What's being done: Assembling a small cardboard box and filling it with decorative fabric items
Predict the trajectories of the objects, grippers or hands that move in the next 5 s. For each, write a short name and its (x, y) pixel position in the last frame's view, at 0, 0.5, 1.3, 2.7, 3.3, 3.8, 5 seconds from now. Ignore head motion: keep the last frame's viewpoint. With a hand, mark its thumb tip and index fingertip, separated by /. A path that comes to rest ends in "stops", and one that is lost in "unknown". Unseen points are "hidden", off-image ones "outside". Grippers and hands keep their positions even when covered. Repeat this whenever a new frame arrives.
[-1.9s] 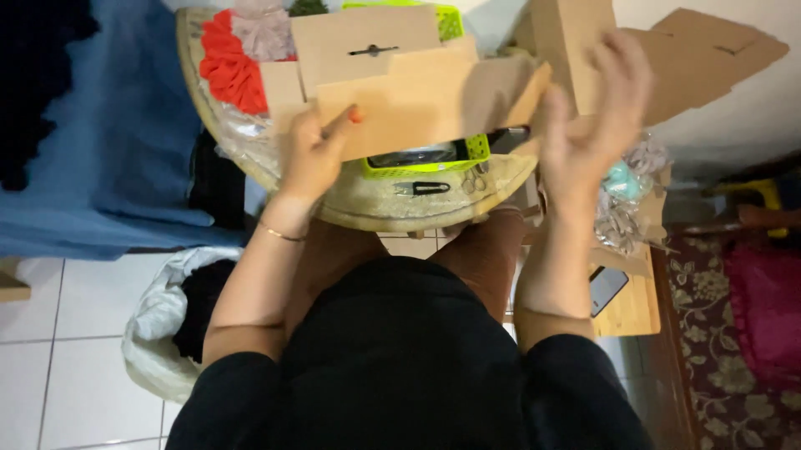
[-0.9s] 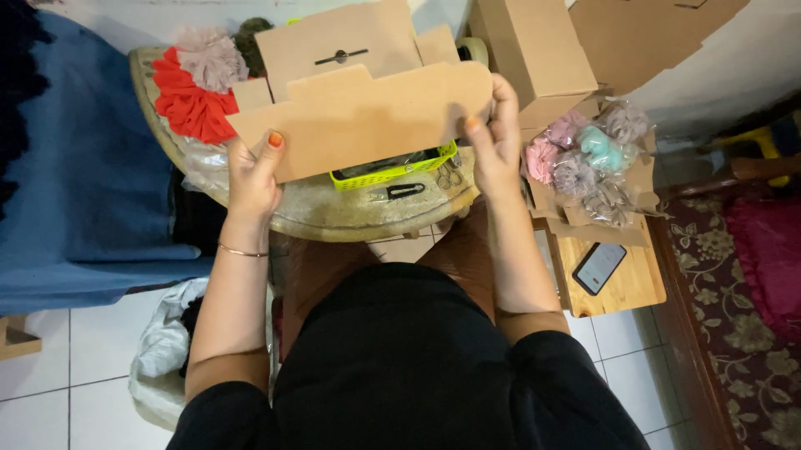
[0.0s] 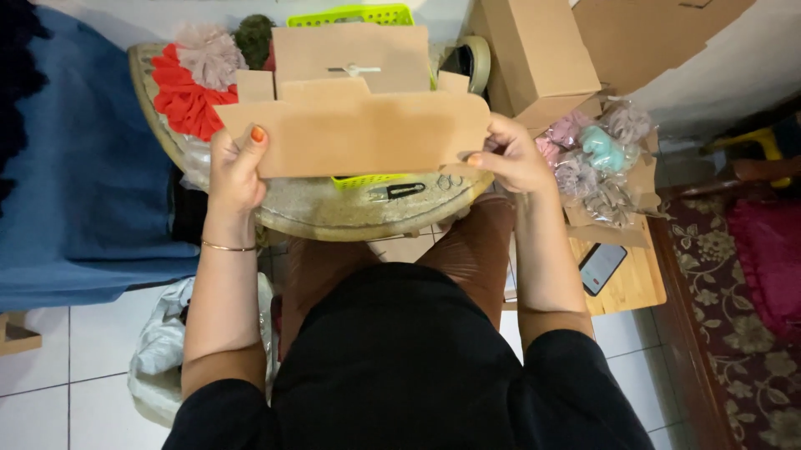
small cardboard box with slotted flap: (353, 108) (358, 99) (357, 112) (366, 130) (371, 129) (372, 128) (380, 156)
left hand: (262, 119)/(267, 103) (266, 127)/(268, 111) (317, 150)/(324, 143) (289, 213)/(239, 166) (313, 219)/(222, 160) (274, 157)/(280, 160) (305, 123)/(304, 85)
right hand: (465, 159)/(460, 127) (503, 144)/(515, 118) (413, 147)/(422, 112) (404, 211)/(401, 196) (476, 198)/(491, 145) (480, 162)/(478, 158) (452, 148)/(459, 119)

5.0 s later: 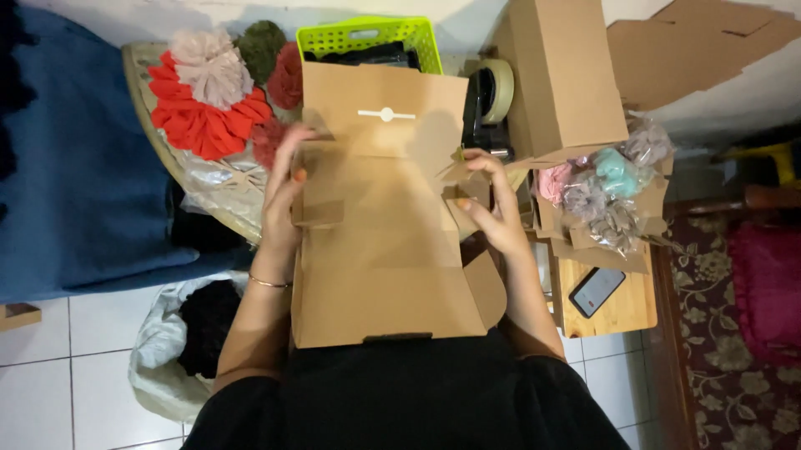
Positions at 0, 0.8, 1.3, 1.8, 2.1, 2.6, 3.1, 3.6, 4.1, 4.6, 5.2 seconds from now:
small cardboard box with slotted flap: (382, 206) (398, 260) (400, 265) (405, 265) (407, 269) (408, 263) (385, 170) (431, 108) (408, 151) (380, 229) (390, 244)
left hand: (304, 178)/(304, 127) (283, 197)/(318, 192) (301, 210)/(321, 196) (323, 240)/(344, 197) (331, 237)/(344, 204) (356, 213)/(345, 199) (254, 149)/(254, 143) (359, 189)/(336, 177) (281, 188)/(256, 109) (286, 297)/(303, 169) (308, 232)/(281, 177)
right hand: (457, 197)/(467, 168) (472, 226)/(482, 174) (471, 217)/(460, 200) (477, 236)/(457, 203) (466, 242)/(455, 183) (445, 218)/(438, 196) (473, 199)/(487, 167) (418, 222)/(438, 195) (471, 196)/(484, 174) (458, 243)/(468, 205) (501, 215)/(510, 168)

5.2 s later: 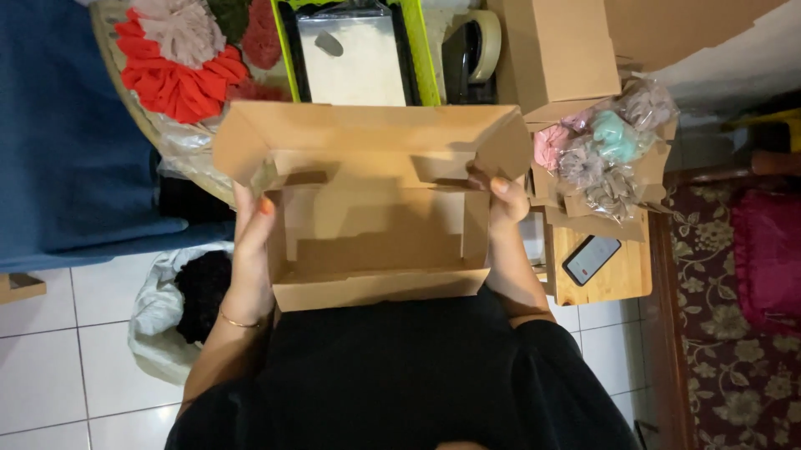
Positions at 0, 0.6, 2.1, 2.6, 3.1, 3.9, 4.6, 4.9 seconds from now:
small cardboard box with slotted flap: (373, 210) (369, 242) hidden hidden hidden (416, 228) (424, 252) (422, 249)
mint green scrunchie in plastic wrap: (615, 135) (615, 135) (615, 135) (606, 117) (685, 131) (393, 251) (379, 269) (397, 253)
left hand: (279, 192)/(256, 139) (260, 222)/(274, 201) unknown
right hand: (491, 182)/(501, 132) (477, 237)/(474, 206) (614, 144)/(617, 132) (595, 129)/(620, 113) (714, 139)/(705, 120) (424, 263)/(399, 232) (404, 292)/(374, 256) (426, 266)/(396, 259)

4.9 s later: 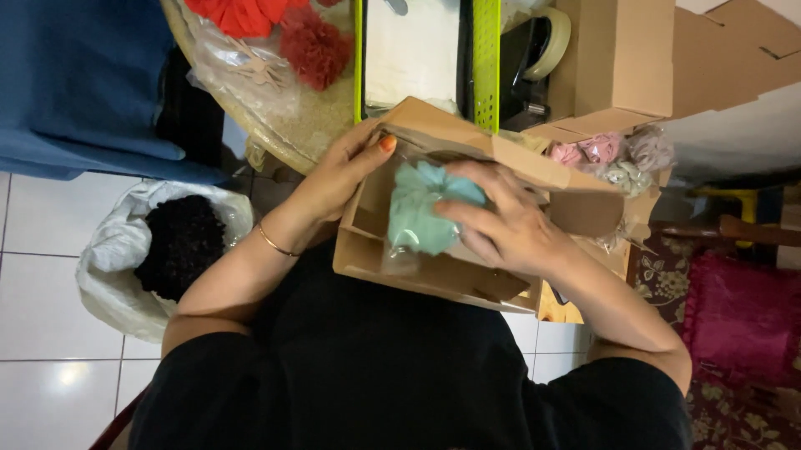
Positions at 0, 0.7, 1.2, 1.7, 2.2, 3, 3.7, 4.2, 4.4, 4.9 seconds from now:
small cardboard box with slotted flap: (453, 210) (464, 219) (460, 219) (381, 142) (425, 97) (405, 147) (392, 173) (382, 217) (384, 242) (407, 256)
mint green scrunchie in plastic wrap: (429, 207) (437, 220) (408, 211) (339, 144) (403, 107) (369, 137) (343, 166) (329, 199) (326, 237) (349, 272)
gray-beige scrunchie in plastic wrap: (586, 174) (586, 174) (586, 174) (586, 174) (588, 182) (667, 203) (436, 176) (420, 202) (416, 240) (444, 286)
left hand: (397, 132)/(401, 119) (419, 151)/(419, 131) (406, 156)/(403, 116) (293, 102)/(292, 85) (379, 50)/(363, 16) (319, 80)/(321, 72) (301, 100)/(311, 89) (297, 134)/(283, 112) (310, 166)/(311, 147) (324, 217)/(327, 192)
right hand: (457, 227)/(432, 210) (423, 226)/(440, 191) (418, 259)/(411, 199) (638, 241)/(634, 213) (579, 195)/(623, 172) (645, 229)/(699, 170) (538, 245)/(569, 169) (460, 248)/(503, 165) (452, 261)/(490, 192) (481, 312)/(505, 232)

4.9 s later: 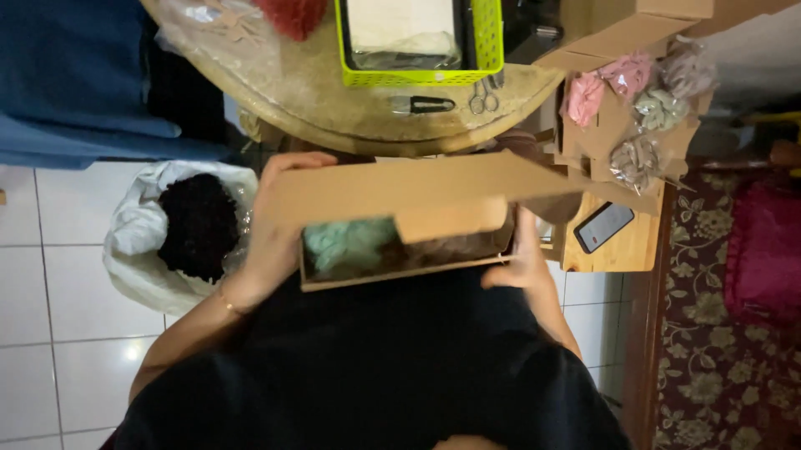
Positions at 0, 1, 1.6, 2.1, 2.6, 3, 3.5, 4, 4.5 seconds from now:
small cardboard box with slotted flap: (407, 222) (388, 48) (398, 28) (397, 30) (398, 25) (401, 18) (407, 16) (407, 113) (400, 183)
mint green scrunchie in plastic wrap: (347, 245) (333, 36) (349, 15) (346, 16) (344, 10) (347, 9) (354, 14) (354, 121) (358, 177)
gray-beige scrunchie in plastic wrap: (451, 250) (433, 34) (442, 15) (443, 16) (443, 12) (445, 13) (452, 18) (455, 129) (442, 177)
left hand: (310, 190)/(314, 163) (303, 45)/outside (311, 10)/outside (313, 33)/outside (319, 16)/outside (325, 19)/outside (329, 23)/outside (338, 137)/(261, 49) (339, 169)/(305, 107)
right hand: (490, 275)/(513, 188) (477, 69)/(507, 15) (483, 50)/(508, 3) (482, 51)/(505, 10) (482, 49)/outside outside outside (594, 84)/(556, 56) (508, 183)/(508, 130)

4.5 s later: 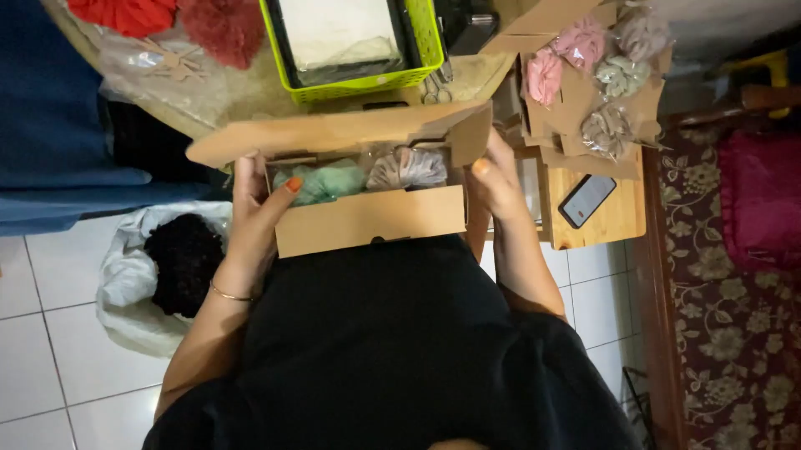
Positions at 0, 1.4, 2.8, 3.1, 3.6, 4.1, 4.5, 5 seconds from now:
small cardboard box with slotted flap: (365, 181) (388, 214) (382, 213) (380, 209) (385, 200) (384, 199) (387, 193) (380, 201)
mint green scrunchie in plastic wrap: (323, 183) (355, 213) hidden hidden hidden hidden hidden hidden
left hand: (302, 177)/(258, 123) (333, 180)/(336, 149) (318, 266)/(314, 171) (345, 271)/(314, 163) (342, 248)/(313, 155) (334, 276)/(309, 152) (349, 243)/(318, 167) (299, 250)/(285, 169)
right hand: (473, 164)/(464, 112) (362, 165)/(262, 197) (317, 273)/(323, 241) (304, 269)/(314, 240) (312, 256)/(284, 224) (321, 259)/(299, 221) (317, 249)/(296, 231) (467, 235)/(442, 167)

